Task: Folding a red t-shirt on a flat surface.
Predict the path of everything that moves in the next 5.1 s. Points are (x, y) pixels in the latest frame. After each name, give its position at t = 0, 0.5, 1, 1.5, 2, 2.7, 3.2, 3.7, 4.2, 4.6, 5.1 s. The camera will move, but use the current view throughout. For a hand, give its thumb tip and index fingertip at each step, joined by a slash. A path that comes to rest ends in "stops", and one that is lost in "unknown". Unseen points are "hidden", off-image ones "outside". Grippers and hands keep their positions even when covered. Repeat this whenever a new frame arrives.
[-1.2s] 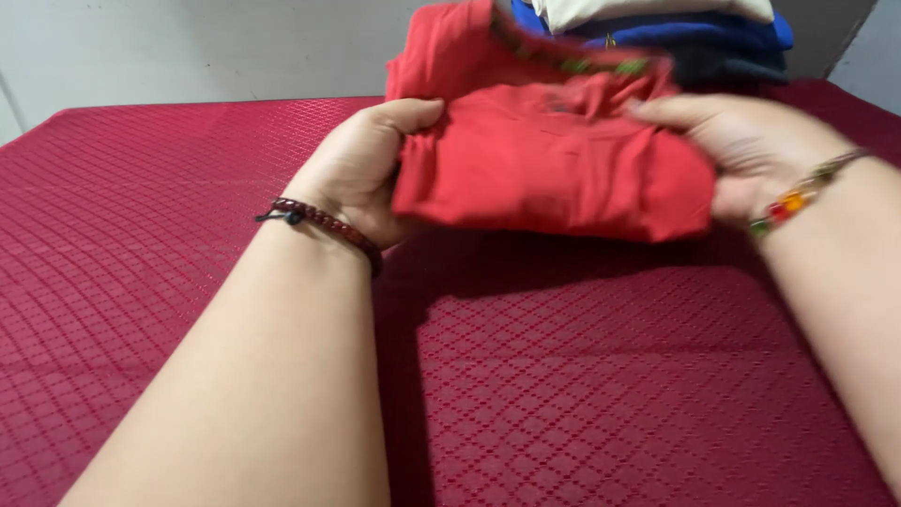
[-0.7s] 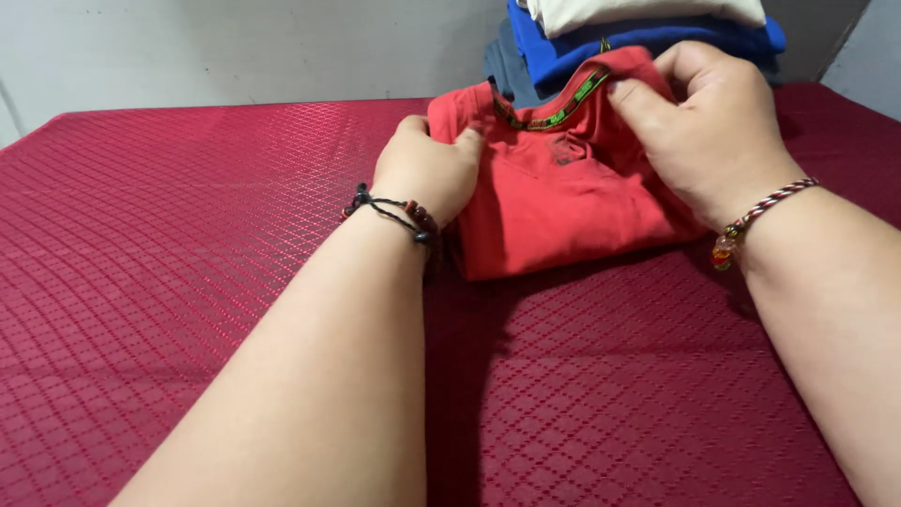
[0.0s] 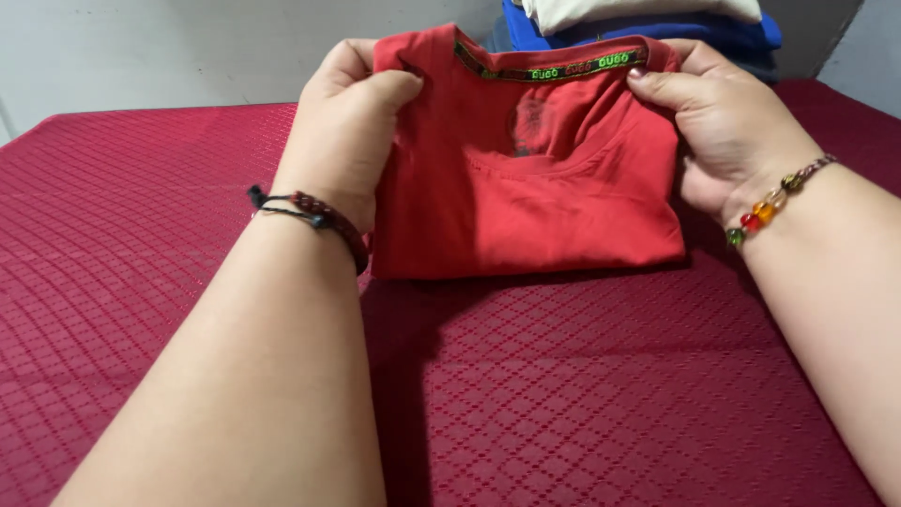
red t-shirt: (528, 166) (519, 187) (517, 195) (513, 202) (501, 181) (498, 189) (506, 176) (512, 177) (517, 192) (511, 194) (509, 189)
left hand: (411, 74)/(415, 62) (386, 107)/(396, 109) (399, 126)/(386, 131) (410, 135)/(402, 160) (371, 103)/(354, 117) (405, 88)/(400, 90) (382, 61)/(402, 58) (371, 103)/(362, 121) (422, 142)/(411, 165) (402, 124)/(406, 156) (400, 117)/(408, 149)
right hand: (638, 64)/(627, 49) (604, 106)/(608, 117) (611, 122)/(604, 105) (592, 144)/(580, 115) (606, 142)/(584, 136) (572, 151)/(588, 122) (611, 117)/(606, 124) (621, 116)/(632, 89) (603, 140)/(577, 95) (583, 168)/(568, 130) (598, 157)/(575, 124)

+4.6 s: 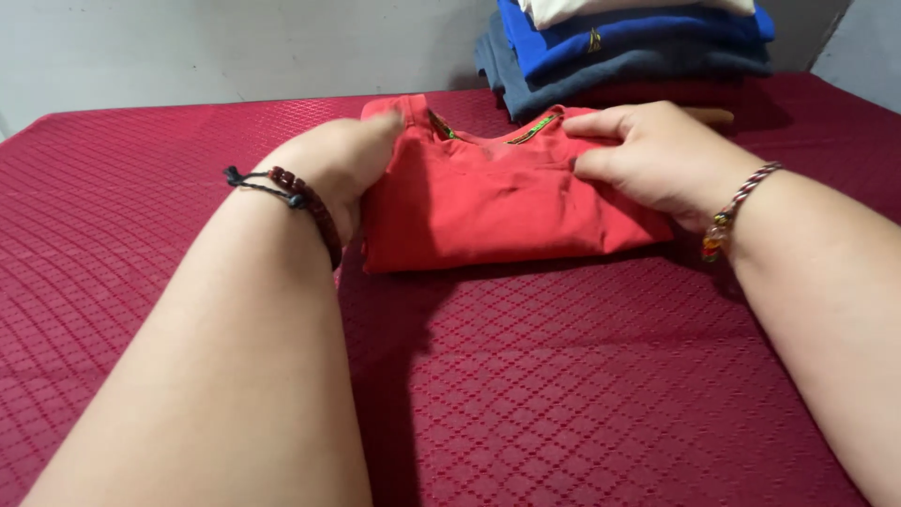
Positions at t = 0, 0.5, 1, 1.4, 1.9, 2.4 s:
left hand: (396, 122)/(400, 154) (394, 115)/(402, 147) (423, 125)/(402, 158) (388, 152)/(379, 183) (366, 153)/(376, 173) (379, 134)/(360, 148)
right hand: (578, 164)/(563, 126) (593, 153)/(569, 120) (585, 151)/(565, 140) (604, 149)/(582, 147) (596, 162)/(584, 141) (616, 107)/(612, 101)

